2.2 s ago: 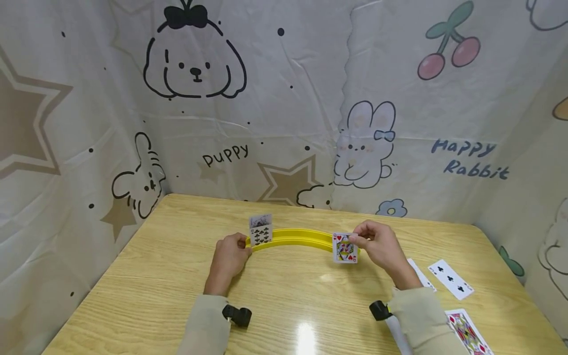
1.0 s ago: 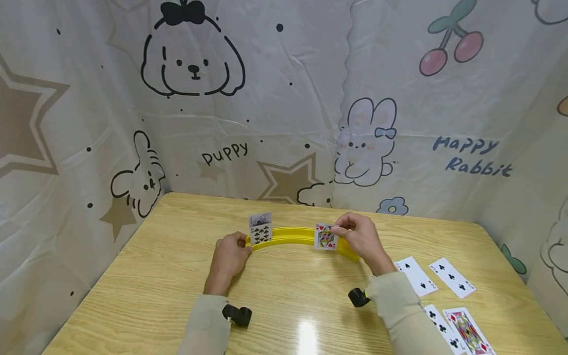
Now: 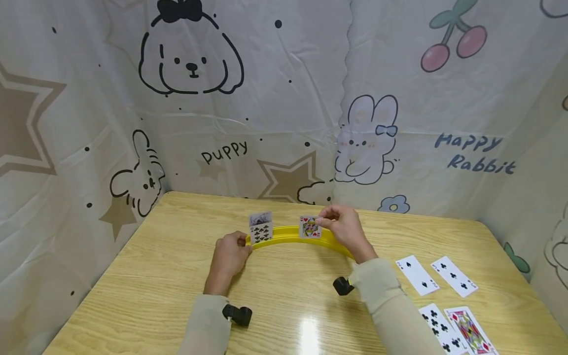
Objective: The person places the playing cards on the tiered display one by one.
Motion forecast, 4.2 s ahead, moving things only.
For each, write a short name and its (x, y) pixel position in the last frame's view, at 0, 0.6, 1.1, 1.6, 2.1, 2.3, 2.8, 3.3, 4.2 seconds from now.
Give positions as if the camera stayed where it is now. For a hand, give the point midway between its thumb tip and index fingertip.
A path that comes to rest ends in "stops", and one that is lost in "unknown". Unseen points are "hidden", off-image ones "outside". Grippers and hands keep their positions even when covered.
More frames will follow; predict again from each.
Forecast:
queen of hearts playing card: (310, 227) (298, 223) (293, 218) stops
right hand: (316, 219) (305, 214) (300, 210) (298, 208) (297, 211) (297, 211) (299, 213) (311, 213) (337, 229)

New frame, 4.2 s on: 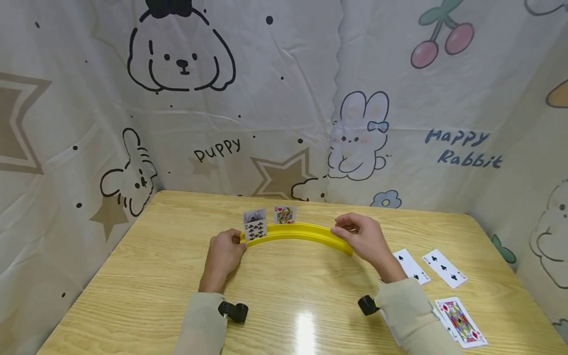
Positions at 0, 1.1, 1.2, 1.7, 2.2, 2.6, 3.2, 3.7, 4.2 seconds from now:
right hand: (331, 225) (358, 255) (361, 257) (369, 269) (376, 278) (386, 286) (390, 293) (389, 298) (391, 299)

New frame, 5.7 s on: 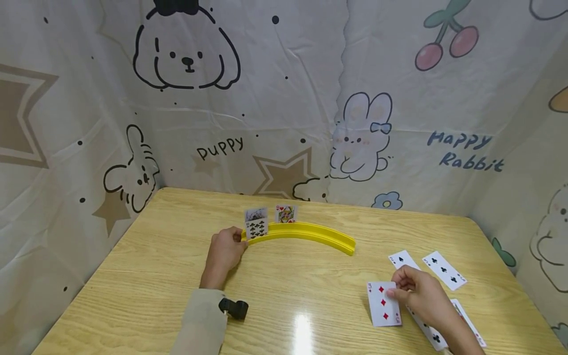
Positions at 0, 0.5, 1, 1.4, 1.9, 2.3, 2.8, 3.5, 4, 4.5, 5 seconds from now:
three of diamonds playing card: (384, 304) (376, 293) (369, 280) (362, 272) (356, 265) (350, 260) (340, 254) (330, 247) (321, 243) (314, 238) (308, 235)
right hand: (386, 284) (380, 276) (375, 267) (370, 260) (364, 254) (357, 250) (348, 245) (338, 239) (330, 235) (322, 231) (316, 229)

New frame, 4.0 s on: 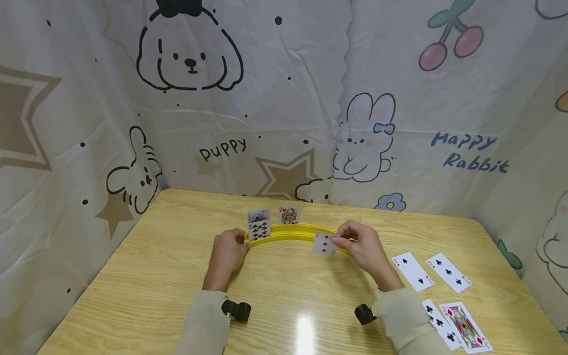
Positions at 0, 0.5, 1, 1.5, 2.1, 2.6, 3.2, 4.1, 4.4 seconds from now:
three of diamonds playing card: (325, 245) (318, 240) (312, 237) (304, 234) (295, 229) (290, 228) stops
right hand: (333, 237) (325, 232) (319, 230) (311, 227) (303, 224) stops

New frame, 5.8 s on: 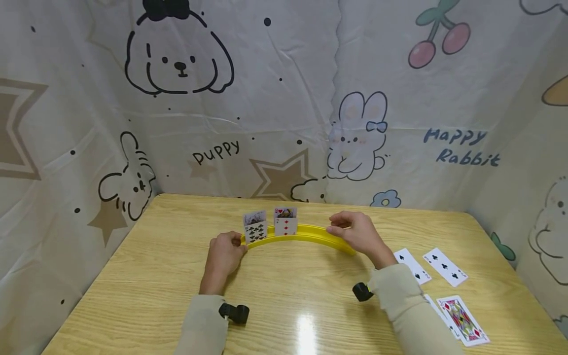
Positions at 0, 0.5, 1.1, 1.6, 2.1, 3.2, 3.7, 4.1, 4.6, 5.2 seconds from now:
right hand: (327, 223) (341, 226) (360, 229) (371, 234) (385, 239) (399, 249) (398, 251) (399, 254) (401, 250) (398, 241)

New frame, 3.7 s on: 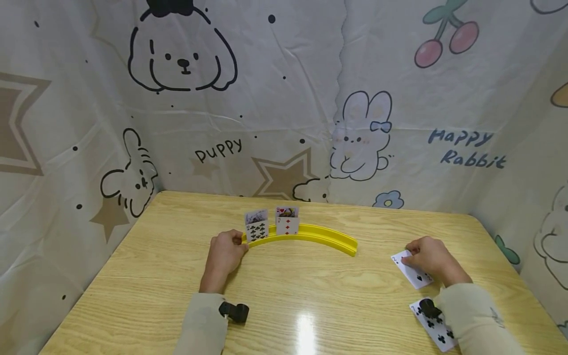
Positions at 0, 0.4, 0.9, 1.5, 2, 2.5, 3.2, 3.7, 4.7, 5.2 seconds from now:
two of spades playing card: (412, 269) (413, 273) (412, 273) (408, 265) (405, 257) (396, 245) (386, 236) (374, 231) (353, 224) (339, 221)
right hand: (400, 252) (402, 255) (404, 252) (401, 243) (399, 237) (397, 229) (390, 221) (380, 215) (359, 211) (346, 210)

